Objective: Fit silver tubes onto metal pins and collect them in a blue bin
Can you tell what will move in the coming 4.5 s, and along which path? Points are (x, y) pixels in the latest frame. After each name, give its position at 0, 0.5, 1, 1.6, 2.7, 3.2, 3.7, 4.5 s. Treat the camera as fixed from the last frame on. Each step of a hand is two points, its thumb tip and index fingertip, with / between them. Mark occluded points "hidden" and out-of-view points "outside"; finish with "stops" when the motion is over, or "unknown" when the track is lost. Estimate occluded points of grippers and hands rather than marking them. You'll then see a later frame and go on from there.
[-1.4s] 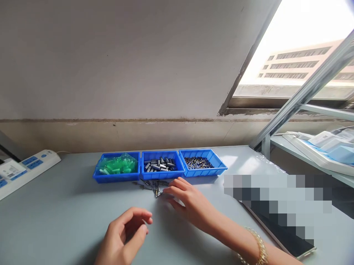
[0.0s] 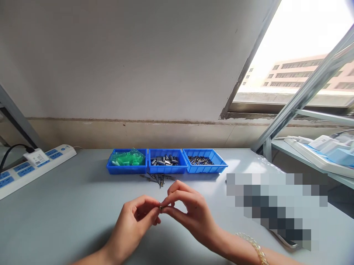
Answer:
metal pin with silver tube: (161, 208) (165, 203) (163, 201) (162, 203) (174, 190) hidden hidden hidden
left hand: (164, 208)/(164, 213) (161, 211)/(164, 205) (158, 206)/(161, 201) (157, 204)/(156, 198) unknown
right hand: (160, 207)/(160, 210) (166, 202)/(167, 207) (164, 203)/(164, 210) (169, 201)/(163, 203) (173, 189)/(169, 193) (183, 172)/(177, 170) (180, 177)/(178, 181) (162, 225)/(161, 231)

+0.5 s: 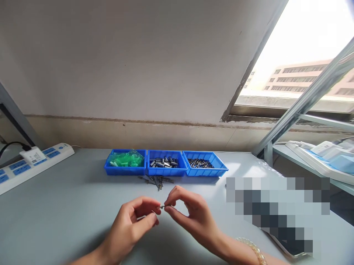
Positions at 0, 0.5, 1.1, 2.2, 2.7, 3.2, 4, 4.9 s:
metal pin with silver tube: (163, 207) (161, 204) (159, 206) (173, 194) hidden hidden hidden hidden
metal pin with silver tube: hidden hidden hidden hidden hidden (171, 177) hidden (172, 199)
left hand: (158, 216)/(162, 209) (156, 210)/(159, 205) (155, 208)/(153, 202) unknown
right hand: (164, 206)/(165, 211) (161, 207)/(161, 214) (167, 205)/(160, 207) (171, 193)/(167, 196) (182, 175)/(176, 172) (179, 180)/(177, 184) (159, 231)/(158, 237) (166, 204)/(166, 214)

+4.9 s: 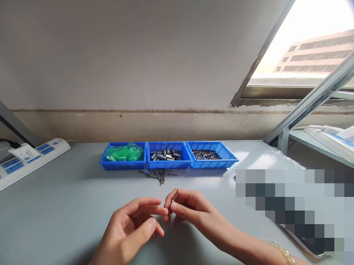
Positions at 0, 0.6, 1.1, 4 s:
metal pin with silver tube: (174, 198) (210, 150) hidden hidden
metal pin with silver tube: hidden hidden (171, 173) (161, 208)
left hand: (162, 217)/(162, 205) (157, 212)/(157, 206) (155, 225)/(159, 230) (160, 209)/(156, 211)
right hand: (167, 205)/(167, 215) (212, 148)/(207, 148) (179, 178)/(176, 182) (167, 207)/(166, 215)

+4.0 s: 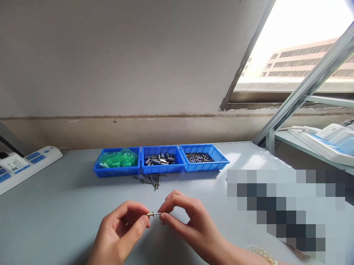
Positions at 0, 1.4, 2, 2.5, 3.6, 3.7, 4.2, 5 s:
metal pin with silver tube: (154, 214) (192, 152) hidden hidden hidden hidden hidden hidden
metal pin with silver tube: hidden hidden hidden hidden (160, 220) (162, 211) (160, 208) (160, 216)
left hand: (152, 215)/(149, 217) (132, 188)/(138, 190) (136, 176)/(141, 180) (129, 178)/(133, 181) (167, 229)/(163, 228) (158, 221)/(158, 217) (153, 214)/(154, 214) (141, 221)/(143, 220)
right hand: (160, 213)/(159, 221) (200, 153)/(192, 152) (190, 173)/(178, 173) (168, 197)/(162, 196) (161, 221)/(157, 225) (164, 211)/(164, 214) (163, 213)/(160, 212) (164, 218)/(159, 219)

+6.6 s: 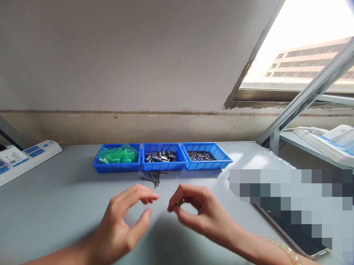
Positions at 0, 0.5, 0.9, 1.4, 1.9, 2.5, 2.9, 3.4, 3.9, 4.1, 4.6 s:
metal pin with silver tube: hidden (145, 183) (144, 185) (147, 187) (160, 212) (161, 208) (162, 205) (167, 200) (172, 196) hidden hidden
left hand: (146, 207)/(159, 203) (138, 180)/(142, 185) (137, 181)/(141, 189) (141, 183)/(144, 190) (151, 212)/(153, 220) (172, 219)/(168, 224) (158, 208)/(157, 210) (169, 227)/(168, 234) (146, 203)/(161, 196) (140, 180)/(150, 175) (140, 188)/(147, 196)
right hand: (176, 213)/(170, 214) (197, 163)/(188, 163) (178, 201)/(166, 196) (178, 201)/(168, 201) (167, 211)/(162, 212) (157, 222)/(154, 227) (164, 207)/(162, 210) (161, 228)/(160, 237) (167, 200)/(166, 202) (198, 156)/(190, 152) (182, 184)/(174, 186)

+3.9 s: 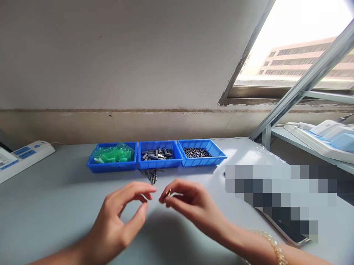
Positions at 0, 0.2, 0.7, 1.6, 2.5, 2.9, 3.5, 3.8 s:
left hand: (142, 201)/(157, 194) (136, 179)/(147, 173) (136, 187)/(144, 194) (170, 227)/(165, 224) (159, 211)/(158, 218) (153, 221)/(162, 216) (138, 182)/(149, 177) (136, 183)/(145, 185)
right hand: (163, 197)/(162, 200) (193, 153)/(186, 149) (178, 181)/(170, 183) (156, 222)/(154, 229) (166, 207)/(163, 216) (157, 217)/(156, 220) (194, 151)/(190, 148) (178, 185)/(168, 183)

